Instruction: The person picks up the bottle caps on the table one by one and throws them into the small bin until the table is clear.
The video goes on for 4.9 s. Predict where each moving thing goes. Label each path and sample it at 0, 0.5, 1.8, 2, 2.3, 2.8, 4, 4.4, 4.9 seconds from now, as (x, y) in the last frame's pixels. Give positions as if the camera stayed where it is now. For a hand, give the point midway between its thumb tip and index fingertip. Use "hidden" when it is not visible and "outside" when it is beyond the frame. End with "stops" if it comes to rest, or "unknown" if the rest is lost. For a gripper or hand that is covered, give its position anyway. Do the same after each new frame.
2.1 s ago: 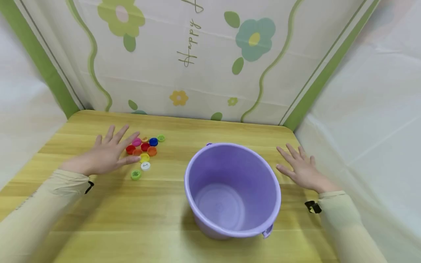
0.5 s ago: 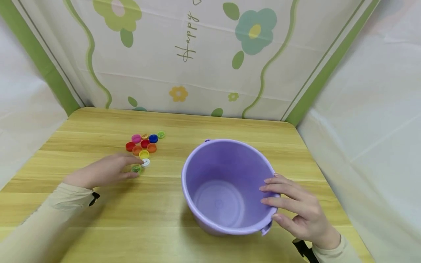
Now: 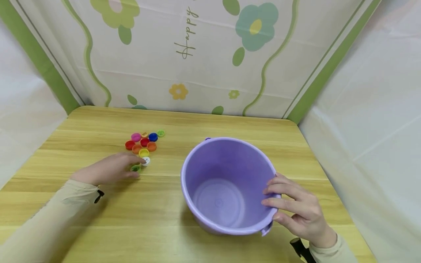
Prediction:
green bottle cap: (136, 168) (136, 169) (143, 162) (148, 151) (162, 144) (206, 147) (220, 182) stops
left hand: (141, 172) (138, 175) (145, 169) (151, 158) (165, 150) (205, 157) (221, 170) (217, 159) (183, 146)

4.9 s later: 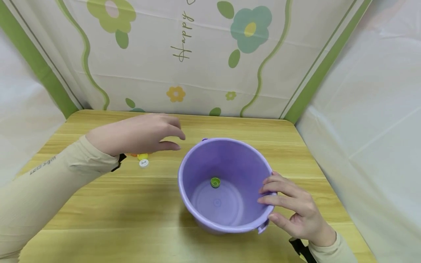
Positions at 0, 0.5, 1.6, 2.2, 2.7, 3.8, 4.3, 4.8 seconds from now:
red bottle cap: hidden hidden (129, 146) (129, 146) (129, 146) (159, 140) (191, 160) (207, 160)
left hand: (180, 147) (154, 151) (132, 149) (131, 150) (131, 150) (159, 146) (189, 165) (203, 166)

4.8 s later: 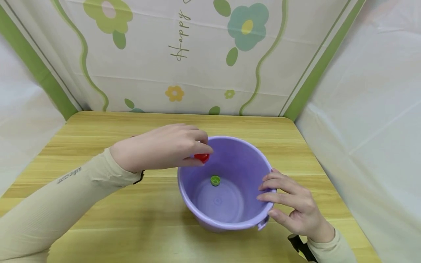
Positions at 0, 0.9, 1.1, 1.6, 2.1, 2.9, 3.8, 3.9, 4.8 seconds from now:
red bottle cap: (202, 156) (203, 163) (198, 198) stops
left hand: (201, 165) (204, 170) (204, 170) (199, 167) (180, 149) (143, 141) (148, 162) (149, 163) (150, 156)

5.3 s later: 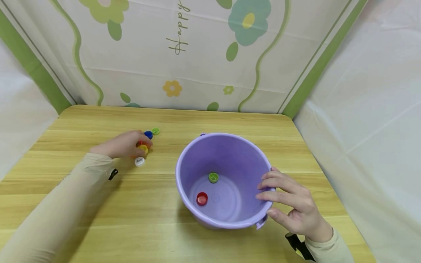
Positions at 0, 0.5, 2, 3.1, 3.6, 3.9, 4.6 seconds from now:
yellow bottle cap: (143, 149) (147, 138) (214, 152) (210, 214) stops
left hand: (146, 152) (149, 143) (217, 159) (201, 154) (171, 144) (154, 140) (131, 140)

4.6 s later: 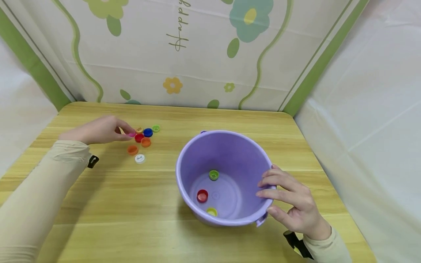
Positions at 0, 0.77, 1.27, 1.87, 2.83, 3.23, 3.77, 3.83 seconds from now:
orange bottle cap: (133, 150) (133, 150) (132, 149) (132, 149) (135, 133) (157, 148) (185, 165) (189, 167)
left hand: (131, 138) (132, 150) (133, 153) (133, 154) (136, 137) (159, 152) (186, 171) (191, 173)

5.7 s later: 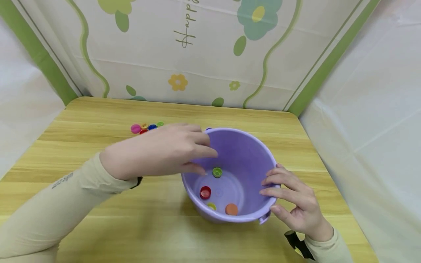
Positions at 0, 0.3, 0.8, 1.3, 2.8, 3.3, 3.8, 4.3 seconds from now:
white bottle cap: (144, 154) (144, 154) (144, 154) (146, 152) (155, 154) (157, 148) (173, 136) (200, 140)
left hand: (208, 170) (181, 142) (151, 141) (146, 156) (150, 155) (154, 155) (172, 140) (200, 144)

